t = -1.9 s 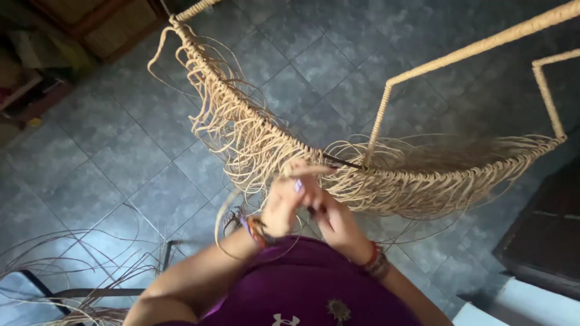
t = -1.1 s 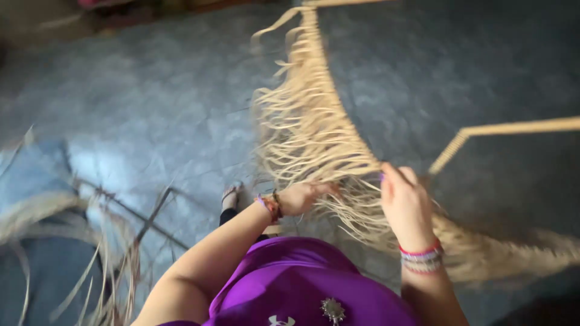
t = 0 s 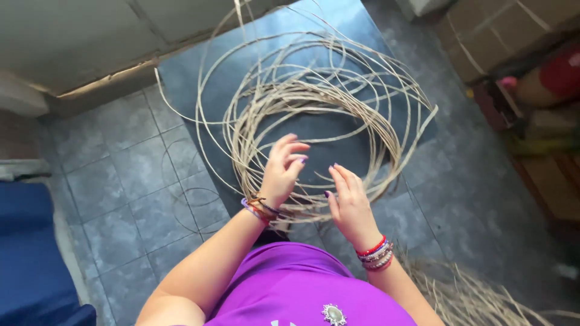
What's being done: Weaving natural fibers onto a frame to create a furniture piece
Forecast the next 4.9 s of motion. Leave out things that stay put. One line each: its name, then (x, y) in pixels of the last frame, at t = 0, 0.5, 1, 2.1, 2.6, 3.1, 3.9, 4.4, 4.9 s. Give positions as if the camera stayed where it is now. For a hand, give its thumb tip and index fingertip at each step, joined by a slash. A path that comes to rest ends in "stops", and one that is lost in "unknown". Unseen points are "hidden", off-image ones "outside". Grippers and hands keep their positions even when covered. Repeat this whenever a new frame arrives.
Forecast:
tan fiber strand: hidden (299, 138) (341, 104) (320, 135) (316, 101) (337, 124) (330, 136) (335, 141) (335, 152)
left hand: (300, 162)/(307, 148) (293, 150)/(297, 141) (290, 117)/(287, 100) (305, 101)/(312, 95) (338, 114)/(326, 82) (362, 150)/(368, 148) (300, 94)/(310, 113) (315, 106)/(327, 118) (327, 124)/(340, 139)
right hand: (328, 192)/(330, 169) (306, 132)/(308, 110) (343, 132)/(331, 149) (345, 170)/(331, 165) (353, 167)/(367, 126) (350, 175)/(337, 178) (376, 205)/(370, 197) (370, 196)/(364, 193) (352, 186)/(344, 189)

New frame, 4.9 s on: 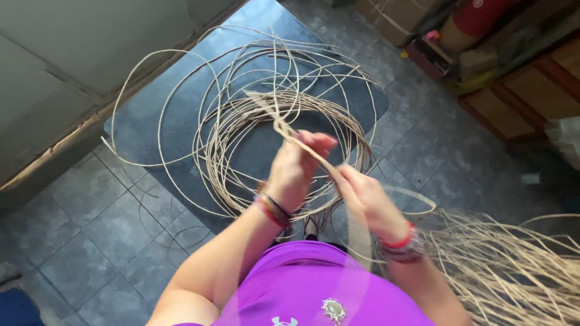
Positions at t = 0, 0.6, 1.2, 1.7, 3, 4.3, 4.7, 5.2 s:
tan fiber strand: (313, 154) (324, 165) (333, 169) (327, 154) (392, 212) outside outside outside
left hand: (297, 131)/(313, 141) (329, 159)/(347, 157) (335, 164)/(331, 142) (330, 151)/(338, 135) (383, 182)/(401, 188) (525, 276)/(533, 283) outside outside
right hand: (338, 179)/(332, 184) (341, 190)/(332, 178) (354, 180)/(342, 181) (340, 172)/(330, 173) (401, 244)/(388, 247) outside outside outside

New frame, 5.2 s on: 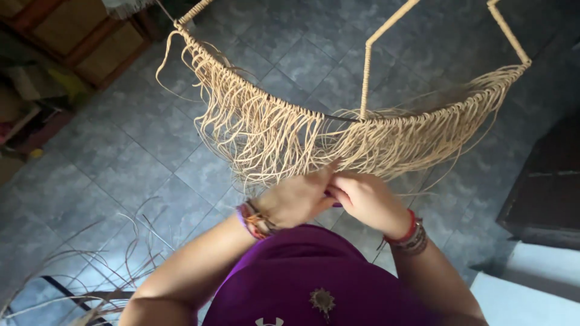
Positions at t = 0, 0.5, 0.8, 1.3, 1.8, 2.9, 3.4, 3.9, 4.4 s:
tan fiber strand: (322, 186) (322, 174) (319, 179) (307, 171) (328, 161) (333, 140) (349, 137) (345, 135) (349, 131)
left hand: (330, 202)/(340, 176) (329, 194)/(328, 159) (278, 175)/(287, 168) (259, 168)/(271, 163) (310, 192)/(298, 155) (333, 143)/(338, 152) (348, 129)/(347, 127) (322, 125)/(337, 108) (249, 132)/(241, 124)
right hand: (331, 191)/(330, 191) (337, 176)/(334, 178) (362, 160)/(351, 157) (369, 178)/(363, 185) (381, 155)/(371, 151) (347, 134)/(346, 110) (347, 151)/(349, 153) (354, 145)/(348, 147) (353, 140)/(347, 139)

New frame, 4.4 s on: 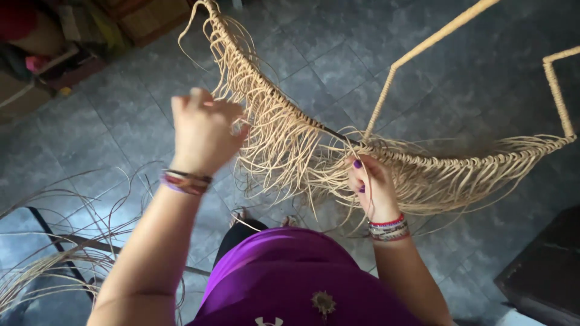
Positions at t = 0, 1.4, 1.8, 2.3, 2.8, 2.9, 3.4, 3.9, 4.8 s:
curved metal frame with fiber fringe: (346, 147) (346, 147) (346, 147) (346, 147) (346, 147) (346, 147) (347, 158) (356, 152) (181, 165)
tan fiber strand: (349, 154) (337, 151) (320, 137) (310, 98) (311, 86) (305, 95) (258, 129) (283, 203) hidden
left hand: (245, 128)/(239, 118) (242, 130)/(242, 104) (310, 121)/(325, 134) (307, 62)/(302, 85) (306, 59)/(311, 87) (300, 107)/(314, 133) (277, 161)/(281, 185) (308, 171)/(312, 166) outside
right hand: (352, 164)/(346, 161) (338, 162)/(327, 163) (332, 157)/(325, 152) (325, 169)/(315, 169) (329, 171)/(316, 171) (327, 171)/(313, 171) (331, 152)/(334, 149) (334, 151)/(340, 150) outside

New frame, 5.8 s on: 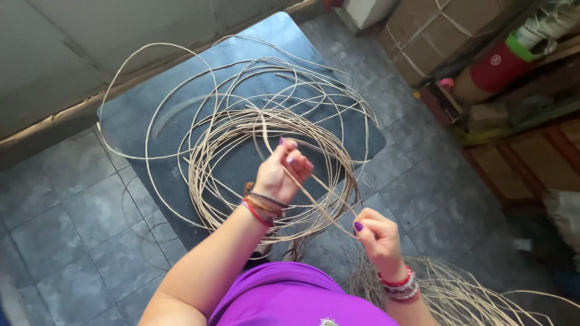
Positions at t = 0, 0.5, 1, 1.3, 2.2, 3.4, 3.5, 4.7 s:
tan fiber strand: (308, 195) (317, 185) (321, 185) (329, 208) (373, 272) outside outside outside
left hand: (284, 139)/(291, 147) (344, 194)/(355, 195) (335, 185)/(338, 188) (307, 173)/(318, 183) outside outside outside outside
right hand: (357, 224)/(363, 243) (339, 209)/(336, 186) (353, 226)/(353, 210) (359, 238)/(363, 247) (383, 283)/(370, 265) outside outside outside

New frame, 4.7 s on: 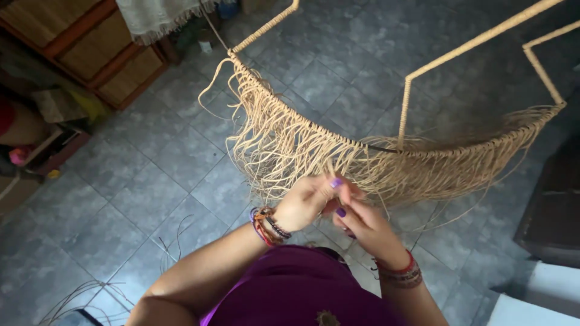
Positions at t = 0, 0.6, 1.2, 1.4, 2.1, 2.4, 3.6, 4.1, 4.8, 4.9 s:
tan fiber strand: (335, 186) (386, 213) (389, 203) (383, 216) (377, 209) (378, 212) (357, 191) (374, 174) (365, 164) (371, 175)
left hand: (335, 173)/(344, 194) (284, 152)/(241, 125) (339, 206)/(335, 195) (406, 230)/(408, 208) (360, 219)/(358, 208) (379, 228)/(377, 192) (341, 195)/(342, 187) (405, 237)/(405, 224) (361, 165)/(359, 166) (364, 187)/(366, 199)
right hand: (339, 209)/(336, 220) (443, 237)/(432, 236) (461, 215)/(451, 212) (408, 217)/(403, 214) (411, 209)/(405, 208) (393, 214)/(390, 215) (397, 200)/(391, 190) (438, 158)/(420, 152) (375, 154)/(378, 127) (383, 174)/(376, 163)

